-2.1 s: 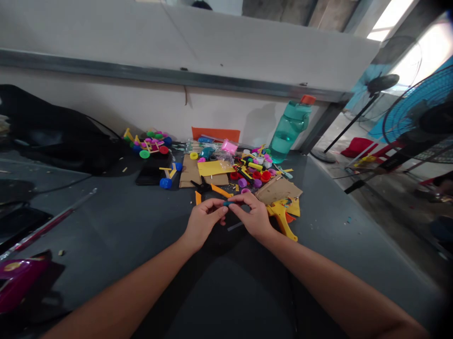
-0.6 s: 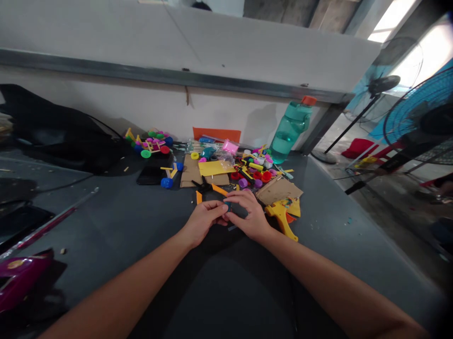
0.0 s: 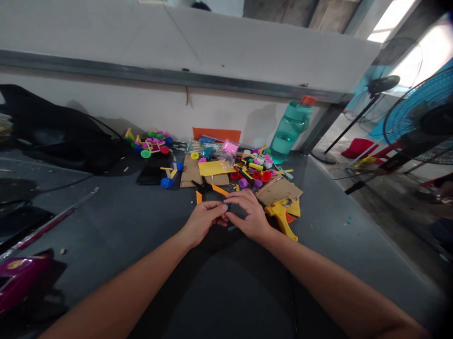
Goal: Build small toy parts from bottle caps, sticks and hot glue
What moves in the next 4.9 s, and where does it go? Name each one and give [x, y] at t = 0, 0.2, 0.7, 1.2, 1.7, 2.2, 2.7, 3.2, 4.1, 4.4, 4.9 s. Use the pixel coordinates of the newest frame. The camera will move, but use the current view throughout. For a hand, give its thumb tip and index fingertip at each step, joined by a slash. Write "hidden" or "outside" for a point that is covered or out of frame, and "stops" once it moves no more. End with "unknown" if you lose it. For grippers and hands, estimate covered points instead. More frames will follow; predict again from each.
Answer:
left hand: [228, 207]/[229, 213] [228, 206]/[229, 210] [228, 205]/[228, 209] [229, 207]/[228, 212] [229, 208]/[228, 212] [229, 207]/[229, 211] [230, 209]/[229, 214] [230, 209]/[229, 215] [223, 200]/[224, 203] [223, 200]/[224, 202] [224, 199]/[226, 206]
right hand: [228, 212]/[225, 203] [227, 213]/[225, 204] [227, 215]/[224, 204] [227, 214]/[224, 205] [227, 214]/[223, 205] [227, 214]/[223, 205] [227, 214]/[224, 207] [227, 215]/[224, 208] [222, 224]/[220, 195] [219, 227]/[221, 194] [230, 208]/[228, 199]

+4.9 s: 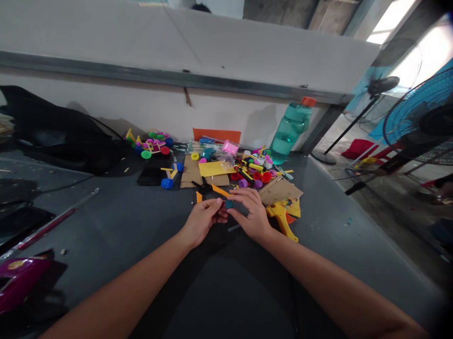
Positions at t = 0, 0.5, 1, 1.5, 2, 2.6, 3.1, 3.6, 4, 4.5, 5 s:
left hand: [224, 200]/[226, 207] [224, 201]/[227, 209] [225, 204]/[229, 214] stops

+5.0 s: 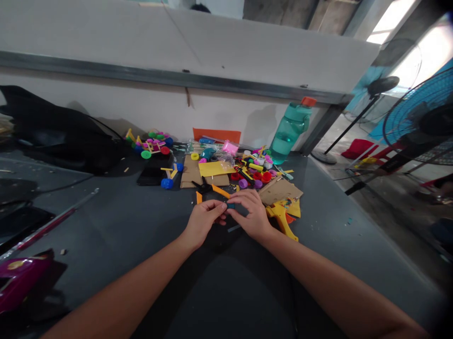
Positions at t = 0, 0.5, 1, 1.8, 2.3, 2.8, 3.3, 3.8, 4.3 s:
left hand: [227, 205]/[228, 208] [227, 205]/[228, 208] [226, 203]/[227, 207] [227, 203]/[227, 206] [226, 201]/[227, 208] [227, 204]/[229, 209] [227, 205]/[228, 209] [228, 206]/[228, 209] [229, 210]/[231, 199]

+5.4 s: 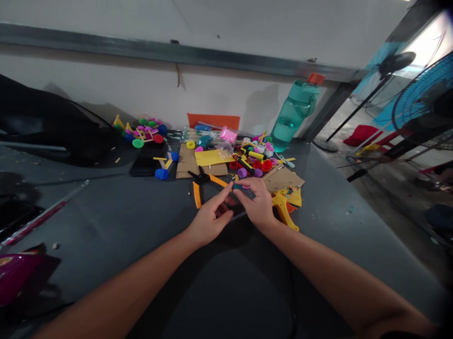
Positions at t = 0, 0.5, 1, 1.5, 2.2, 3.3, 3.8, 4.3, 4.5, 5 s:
small teal plastic cap: [237, 186] [236, 185] [234, 189] [226, 192] [224, 196] [214, 180] [219, 181] [217, 180] stops
left hand: [233, 213]/[232, 184] [232, 213]/[230, 183] [231, 203]/[232, 191] [223, 194]/[224, 198] [224, 197]/[224, 197] [211, 181]/[213, 183] [215, 179]/[215, 181] [216, 183]/[215, 180] [216, 183]/[217, 180] [212, 177]/[214, 178]
right hand: [237, 189]/[235, 184] [237, 188]/[236, 181] [234, 192]/[230, 186] [229, 197]/[225, 189] [230, 197]/[223, 193] [218, 180]/[216, 183] [220, 183]/[221, 183] [220, 176]/[219, 184] [218, 180]/[219, 186] [220, 180]/[220, 187]

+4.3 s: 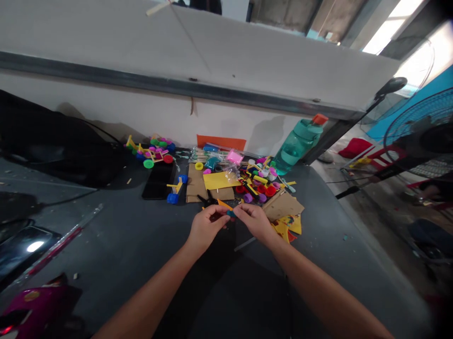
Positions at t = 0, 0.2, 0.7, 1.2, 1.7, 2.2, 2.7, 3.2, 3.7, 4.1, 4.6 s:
small teal plastic cap: [230, 214] [229, 214] [227, 215] [229, 215] [215, 206] stops
yellow hot glue gun: [282, 229] [282, 229] [282, 229] [282, 229] [284, 226] [277, 230] [241, 227] stops
left hand: [229, 218]/[228, 213] [230, 218]/[229, 213] [226, 212]/[227, 210] [225, 217]/[225, 212] [213, 211]/[213, 204] [210, 209]/[211, 206] stops
right hand: [234, 210]/[232, 217] [231, 214]/[231, 218] [233, 213]/[231, 219] [240, 214]/[238, 212] [278, 239]/[288, 237] [270, 241]/[263, 234] [233, 234]/[227, 239] [223, 238]/[226, 240] stops

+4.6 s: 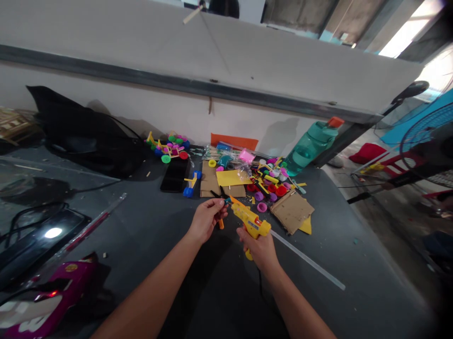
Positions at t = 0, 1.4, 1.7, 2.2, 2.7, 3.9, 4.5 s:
small teal plastic cap: [227, 202] [226, 199] [226, 200] [229, 199] [233, 197] [283, 201] [279, 216]
yellow hot glue gun: [251, 222] [253, 222] [269, 219] [302, 215] [295, 204] [291, 210] [296, 228]
left hand: [225, 201]/[224, 203] [224, 202]/[222, 200] [224, 201]/[223, 201] [227, 202]/[225, 199] [232, 202]/[231, 197] [283, 207]/[279, 202] [278, 219]/[275, 214]
right hand: [238, 228]/[242, 233] [239, 227]/[241, 233] [263, 223]/[256, 226] [293, 220]/[305, 218] [289, 210]/[302, 206] [288, 218]/[297, 212] [283, 208]/[280, 215]

